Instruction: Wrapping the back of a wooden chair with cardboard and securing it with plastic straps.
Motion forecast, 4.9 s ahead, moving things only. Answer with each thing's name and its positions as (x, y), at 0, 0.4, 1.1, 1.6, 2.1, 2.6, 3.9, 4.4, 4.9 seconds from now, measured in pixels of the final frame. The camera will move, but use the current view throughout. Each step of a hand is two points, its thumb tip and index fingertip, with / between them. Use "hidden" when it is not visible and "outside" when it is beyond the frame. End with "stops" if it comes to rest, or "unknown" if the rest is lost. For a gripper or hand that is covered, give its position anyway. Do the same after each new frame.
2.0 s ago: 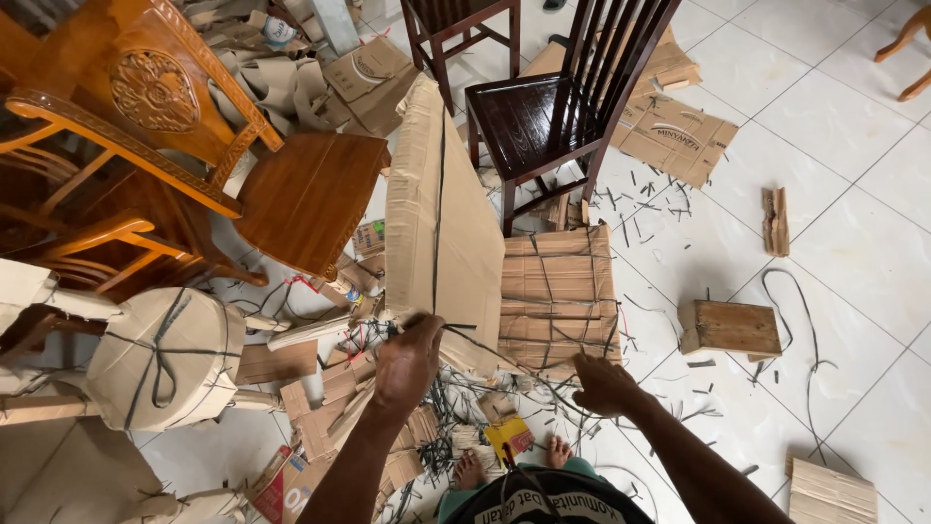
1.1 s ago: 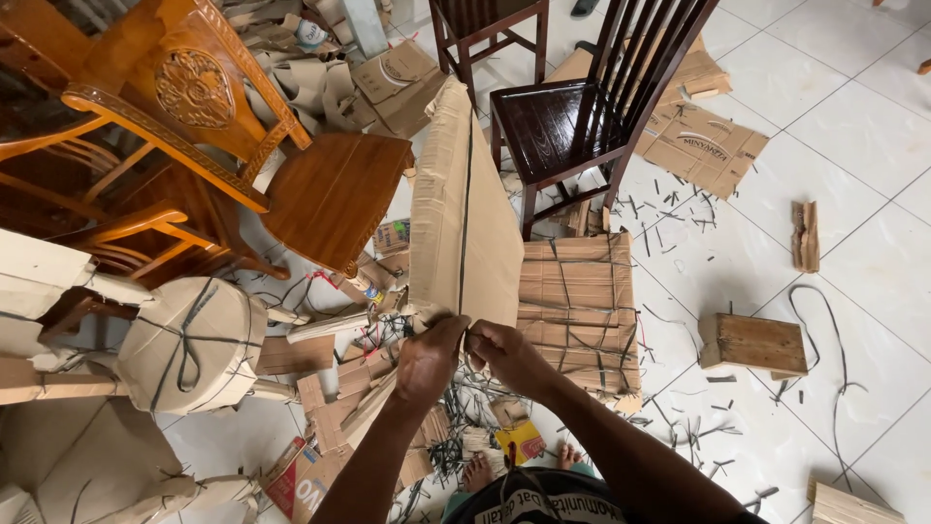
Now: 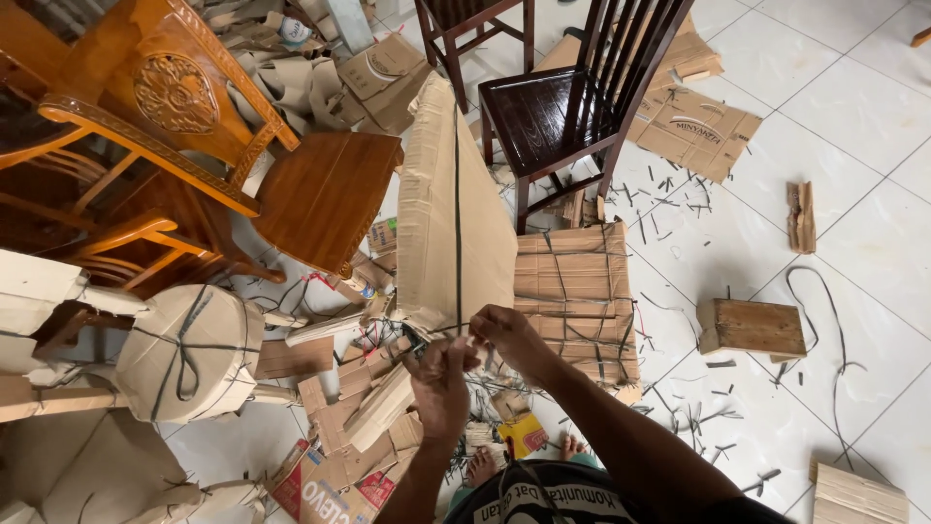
left hand: (461, 340)/(469, 353) (452, 352)/(460, 354) (449, 339)/(458, 348) (463, 336)/(462, 338) (431, 332)/(452, 328) (459, 344)/(458, 338) (408, 338)/(411, 345) (392, 329)/(400, 338) (391, 319)/(391, 326)
right hand: (474, 321)/(477, 337) (459, 332)/(465, 347) (469, 326)/(456, 336) (467, 328)/(468, 340) (465, 336)/(474, 348) (468, 332)/(478, 345) (468, 293)/(472, 296) (483, 290)/(470, 314) (481, 249)/(484, 278)

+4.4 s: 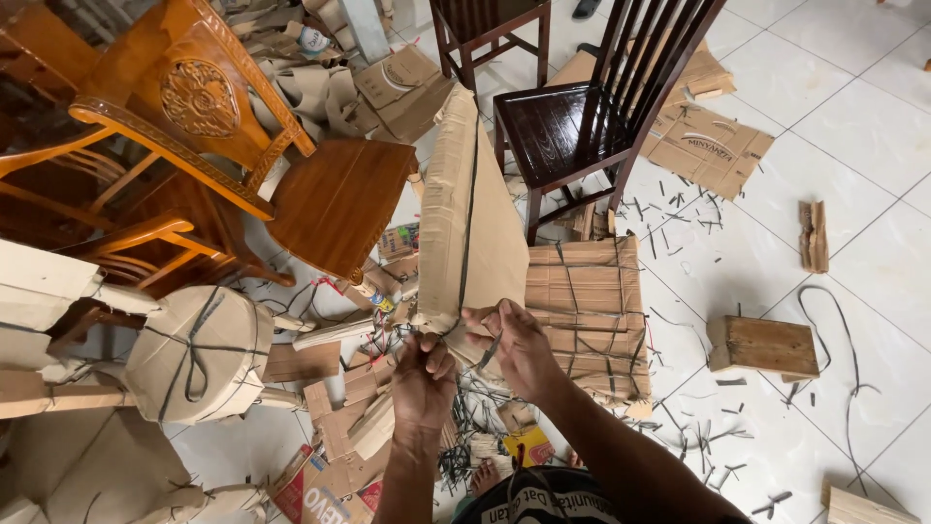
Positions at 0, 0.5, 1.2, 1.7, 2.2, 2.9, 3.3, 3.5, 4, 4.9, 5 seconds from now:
left hand: (409, 336)/(418, 345) (408, 326)/(409, 333) (471, 368)/(468, 380) (462, 364)/(462, 374) (466, 360)/(468, 354) (458, 357)/(436, 340) (460, 357)/(434, 342) (453, 362)/(428, 337) (458, 356)/(432, 340) (436, 362)/(440, 351) (446, 356)/(453, 365)
right hand: (504, 300)/(490, 324) (502, 260)/(504, 288) (498, 380)/(490, 385) (478, 349)/(471, 355) (484, 373)/(451, 345) (459, 353)/(452, 343) (463, 346)/(468, 355) (454, 354)/(463, 355) (473, 358)/(466, 356) (487, 340)/(483, 345) (489, 355)/(469, 337)

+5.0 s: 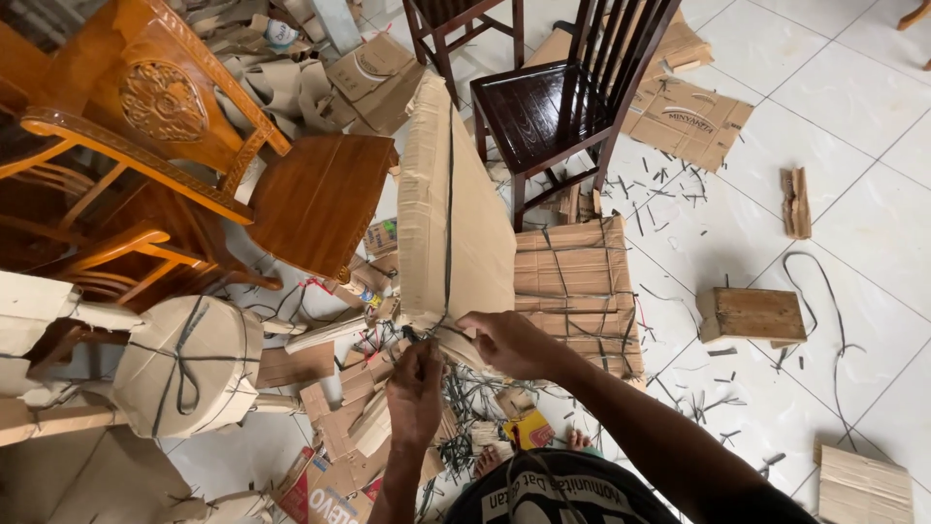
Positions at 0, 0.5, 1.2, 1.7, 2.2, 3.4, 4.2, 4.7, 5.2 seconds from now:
dark plastic strap band: (448, 247) (449, 244) (448, 248) (452, 249) (454, 253) (450, 227) (454, 236) (466, 229) (466, 229)
red utility knife: hidden hidden hidden hidden hidden (614, 386) (471, 356) (506, 378) (556, 426)
left hand: (435, 351)/(443, 359) (417, 349)/(418, 370) (401, 321)/(399, 340) (453, 339)/(463, 364) (440, 349)/(463, 366) (432, 355)/(446, 360) (435, 360)/(433, 380) (414, 374)/(419, 382) (482, 430)/(493, 439)
right hand: (478, 346)/(457, 330) (459, 324)/(444, 316) (457, 282)/(457, 294) (454, 372)/(457, 384) (536, 433)/(542, 434) (621, 409)/(612, 375) (479, 374)/(474, 354) (518, 393)/(517, 392) (560, 447)/(556, 462)

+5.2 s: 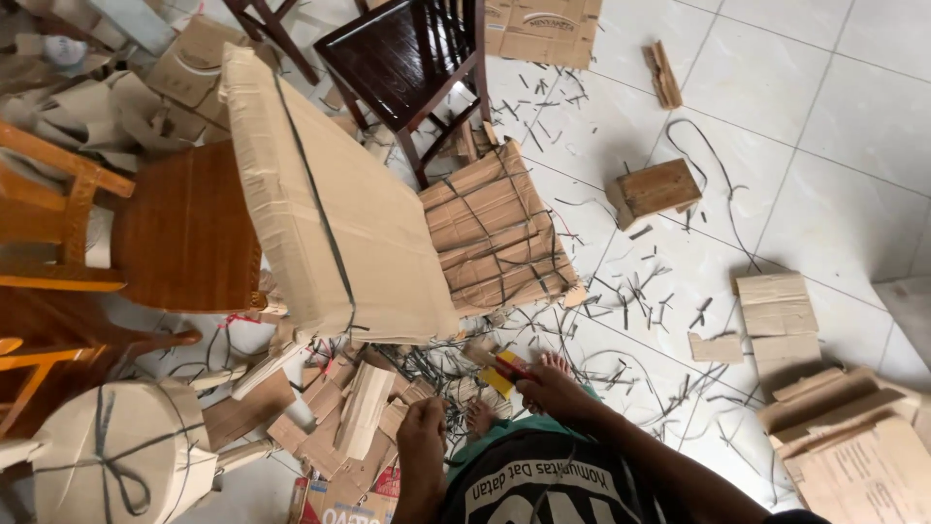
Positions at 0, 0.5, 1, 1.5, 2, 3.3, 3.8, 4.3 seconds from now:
red utility knife: (508, 368) (624, 317) (780, 250) (719, 122) (643, 76) (577, 146) hidden hidden
left hand: (439, 403)/(452, 406) (521, 369)/(536, 381) (618, 305)/(626, 327) (597, 247)/(601, 251) (564, 220)/(578, 224) (560, 251)/(564, 240) (524, 311)/(533, 308) (519, 284)/(520, 286)
right hand: (517, 385)/(519, 400) (624, 346)/(618, 353) (769, 273)/(762, 283) (719, 140)/(722, 149) (662, 92)/(659, 103) (584, 133)/(588, 140) unknown

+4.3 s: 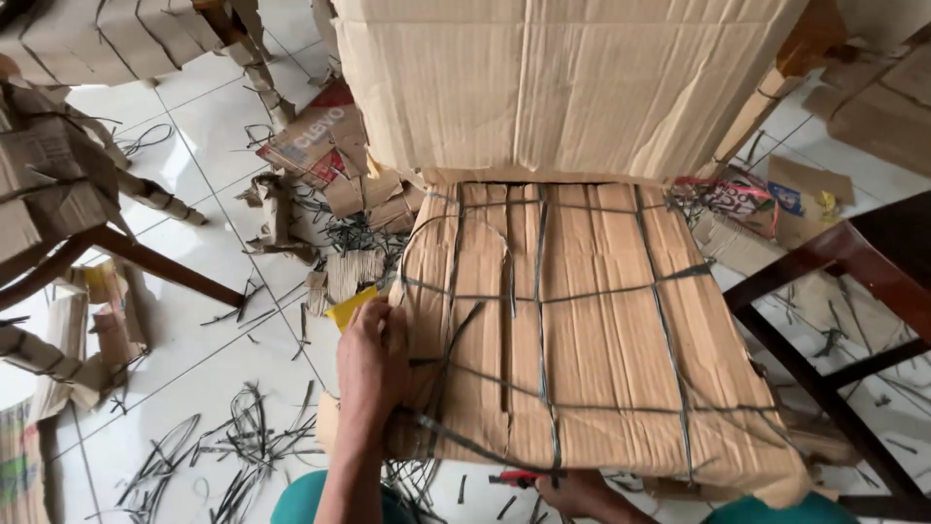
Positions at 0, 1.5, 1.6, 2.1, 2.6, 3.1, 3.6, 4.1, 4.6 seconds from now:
long dark plastic strap piece: hidden (410, 430) (443, 403) outside outside outside (570, 513) (590, 514) (590, 514)
left hand: (395, 317)/(397, 328) (17, 335)/(32, 352) (64, 340)/(86, 342) outside outside outside (367, 490)/(385, 454) (359, 450)/(359, 461) (352, 486)/(363, 449)

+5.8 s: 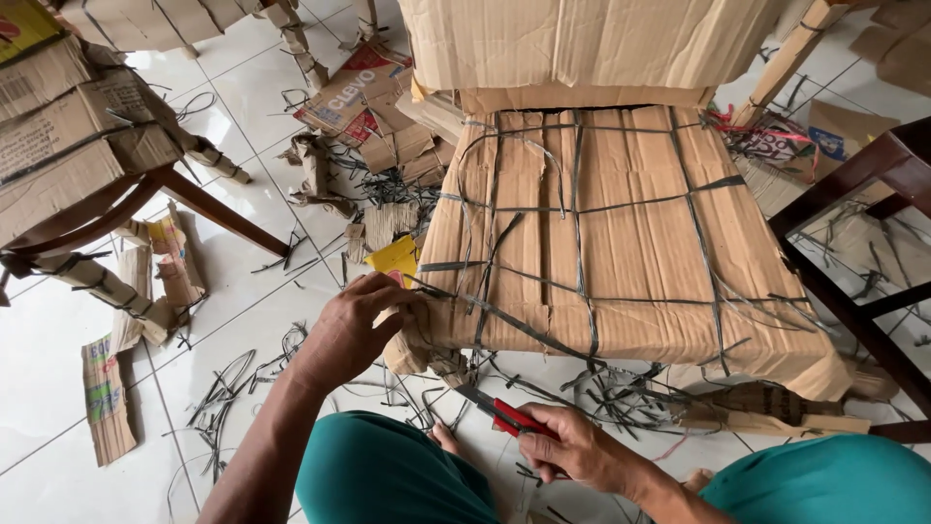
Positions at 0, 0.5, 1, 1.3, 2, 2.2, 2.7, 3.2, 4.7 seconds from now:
red utility knife: (506, 415) (488, 431) (451, 366) (455, 363) (497, 377) (614, 374) (555, 421) (545, 466) (571, 501)
left hand: (408, 315)/(417, 294) (398, 302)/(394, 302) (391, 317)/(386, 318) (411, 327)/(428, 303) (431, 336)/(411, 364) (319, 323)/(305, 358) (261, 386)/(250, 370) (367, 264)/(375, 261) (450, 325)/(450, 329)
right hand: (519, 432)/(503, 436) (474, 430)/(471, 421) (436, 386)/(448, 377) (441, 381)/(451, 371) (500, 393)/(500, 392) (597, 387)/(590, 390) (554, 438)/(555, 436) (544, 483)/(556, 475) (541, 437)/(540, 425)

